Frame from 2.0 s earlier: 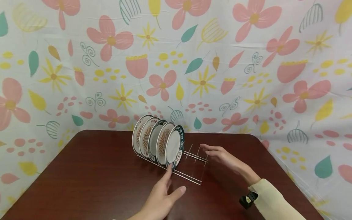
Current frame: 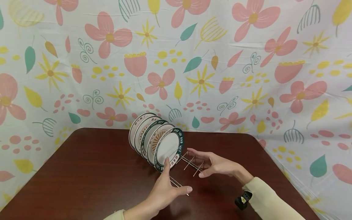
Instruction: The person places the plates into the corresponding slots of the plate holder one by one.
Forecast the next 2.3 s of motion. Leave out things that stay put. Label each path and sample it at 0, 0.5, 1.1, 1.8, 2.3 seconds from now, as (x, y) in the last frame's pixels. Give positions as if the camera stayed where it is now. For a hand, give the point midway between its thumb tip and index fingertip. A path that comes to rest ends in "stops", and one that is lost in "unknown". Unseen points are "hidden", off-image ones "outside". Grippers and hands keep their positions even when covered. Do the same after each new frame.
left hand: (184, 171) (176, 171) (166, 169) (162, 168) (161, 167)
right hand: (198, 161) (195, 166) (186, 172) (182, 173) (181, 173)

